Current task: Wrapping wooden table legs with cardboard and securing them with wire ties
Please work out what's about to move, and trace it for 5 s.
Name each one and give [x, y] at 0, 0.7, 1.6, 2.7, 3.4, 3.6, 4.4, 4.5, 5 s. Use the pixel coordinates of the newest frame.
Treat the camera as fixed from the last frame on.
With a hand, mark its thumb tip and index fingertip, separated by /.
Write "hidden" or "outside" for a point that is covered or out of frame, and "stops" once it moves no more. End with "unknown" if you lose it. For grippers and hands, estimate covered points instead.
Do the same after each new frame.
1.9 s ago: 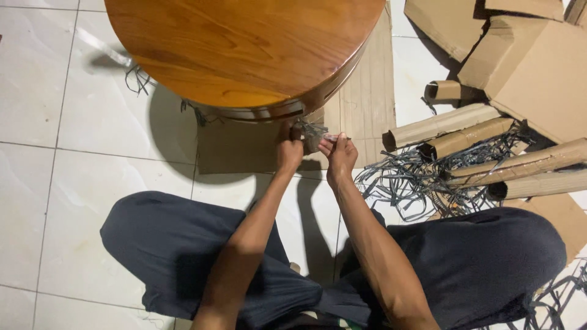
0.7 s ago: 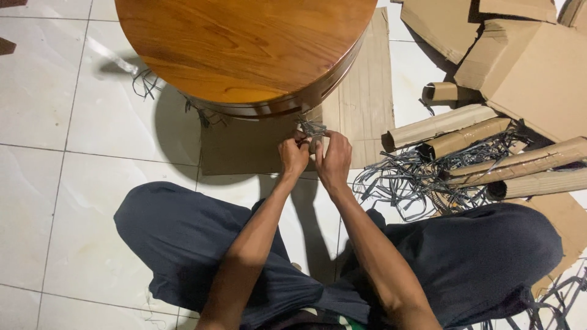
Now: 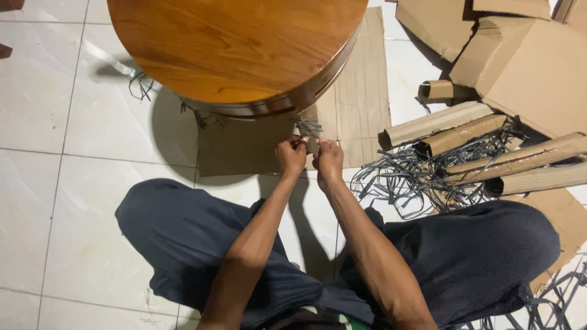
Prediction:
dark grey plastic tie strip: [308, 138] [306, 142] [308, 141] [305, 139] [308, 136] [309, 137] [313, 137] [314, 136] [318, 128]
left hand: [304, 145]/[302, 146] [312, 141]/[309, 145] [308, 143]/[309, 143] [304, 141]/[305, 147] [304, 143]/[304, 141] [305, 144]/[303, 144] [293, 144]/[292, 148] [291, 148]/[289, 151] [280, 156]/[274, 156]
right hand: [322, 140]/[317, 142] [311, 148]/[310, 152] [311, 140]/[312, 139] [307, 144]/[306, 140] [311, 139]/[308, 140] [311, 139]/[309, 141] [327, 135]/[323, 141] [338, 135]/[335, 138] [348, 156]/[352, 152]

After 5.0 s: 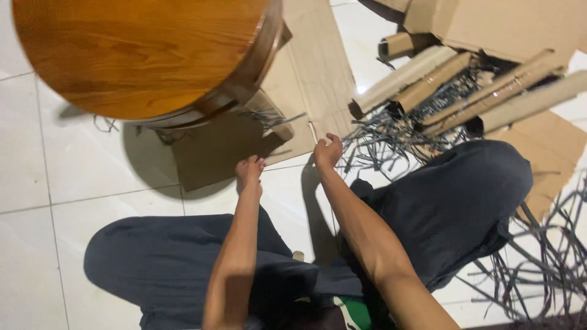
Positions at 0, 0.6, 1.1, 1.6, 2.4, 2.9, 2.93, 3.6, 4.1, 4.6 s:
dark grey plastic tie strip: hidden hidden [346, 138] [283, 141] [296, 152] [304, 134] [304, 134] [280, 128] [289, 142] [276, 152]
left hand: [255, 157]/[249, 159] [265, 160]/[258, 157] [266, 157]/[261, 155] [283, 158]/[283, 158] [290, 167]/[294, 168] [275, 146]/[265, 148] [276, 145]/[265, 146] [276, 152]/[274, 160] [265, 155]/[265, 162] [269, 154]/[273, 153]
right hand: [323, 140]/[326, 135] [345, 147]/[355, 137] [335, 147]/[344, 136] [278, 178]/[278, 170] [295, 148]/[290, 147] [305, 140]/[302, 140] [304, 137]/[301, 137] [284, 123]/[270, 120] [285, 133]/[282, 134] [286, 150]/[284, 152]

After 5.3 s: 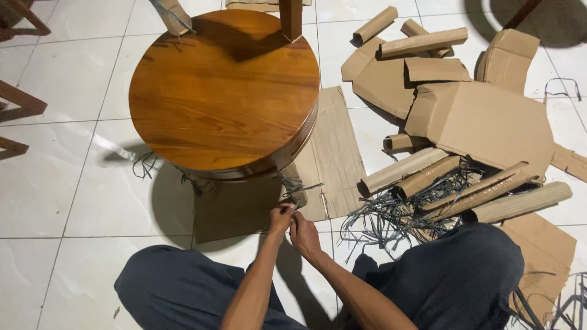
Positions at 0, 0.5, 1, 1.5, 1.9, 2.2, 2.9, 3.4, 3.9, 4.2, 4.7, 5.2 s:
left hand: [294, 210]/[294, 211] [294, 205]/[294, 206] [294, 205]/[294, 208] [293, 198]/[293, 198] [302, 202]/[298, 202] [288, 204]/[289, 212] [291, 205]/[289, 211] [277, 206]/[274, 214] [273, 210]/[271, 212] [278, 208]/[276, 206] [283, 215]/[287, 219] [290, 208]/[288, 211]
right hand: [292, 222]/[291, 222] [293, 221]/[294, 224] [299, 215]/[295, 223] [302, 213]/[298, 217] [310, 196]/[304, 201] [304, 202]/[300, 203] [303, 199]/[299, 203] [321, 191]/[315, 195] [312, 193]/[307, 195] [314, 189]/[310, 192] [309, 188]/[305, 193] [300, 204]/[300, 202]

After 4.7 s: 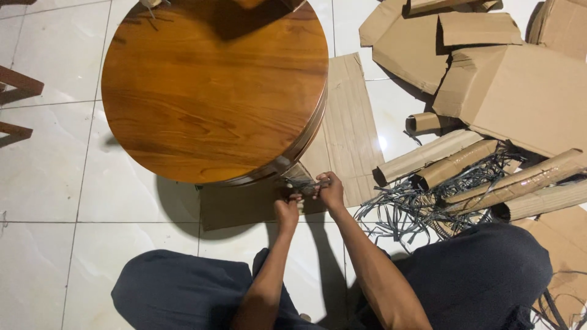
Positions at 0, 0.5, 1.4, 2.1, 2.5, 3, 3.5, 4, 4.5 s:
left hand: [295, 202]/[299, 206] [301, 195]/[299, 199] [307, 189]/[304, 192] [306, 189]/[302, 191] stops
right hand: [322, 173]/[317, 180] [312, 191]/[312, 189] [308, 196]/[306, 197] [309, 188]/[309, 185] [309, 187]/[308, 184] [307, 187]/[307, 184] stops

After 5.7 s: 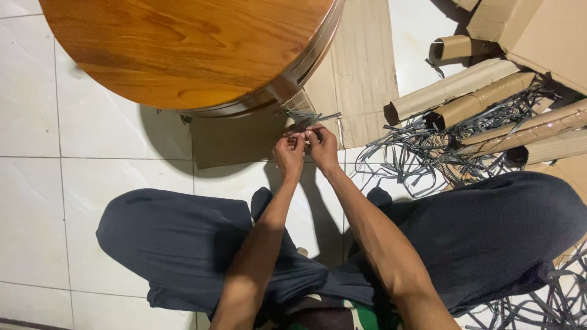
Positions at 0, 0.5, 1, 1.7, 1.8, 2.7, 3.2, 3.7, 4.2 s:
left hand: [302, 137]/[298, 140] [302, 135]/[301, 139] [287, 142]/[288, 143] [273, 136]/[263, 143] [269, 134]/[255, 143] [171, 80]/[131, 87] [167, 94]/[139, 110] [102, 152]/[104, 127] unknown
right hand: [309, 131]/[307, 129] [309, 132]/[307, 131] [314, 128]/[313, 131] [328, 146]/[327, 148] [328, 143]/[326, 146] [315, 18]/[322, 21] [352, 58]/[351, 41] [453, 158]/[453, 157] [474, 118]/[475, 111]

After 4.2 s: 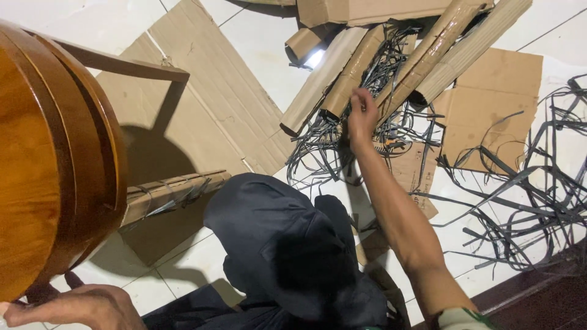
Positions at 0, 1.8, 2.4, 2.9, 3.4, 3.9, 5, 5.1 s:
dark grey plastic tie strip: hidden [331, 206] [268, 177] [228, 175] [235, 180] [235, 197] [230, 195] [229, 195]
right hand: [353, 102]/[352, 93] [343, 233]/[341, 228] [267, 181]/[265, 181] [225, 177]/[214, 182] [232, 181]/[231, 176] [242, 201]/[240, 202] [233, 198]/[234, 205] [231, 202]/[232, 209]

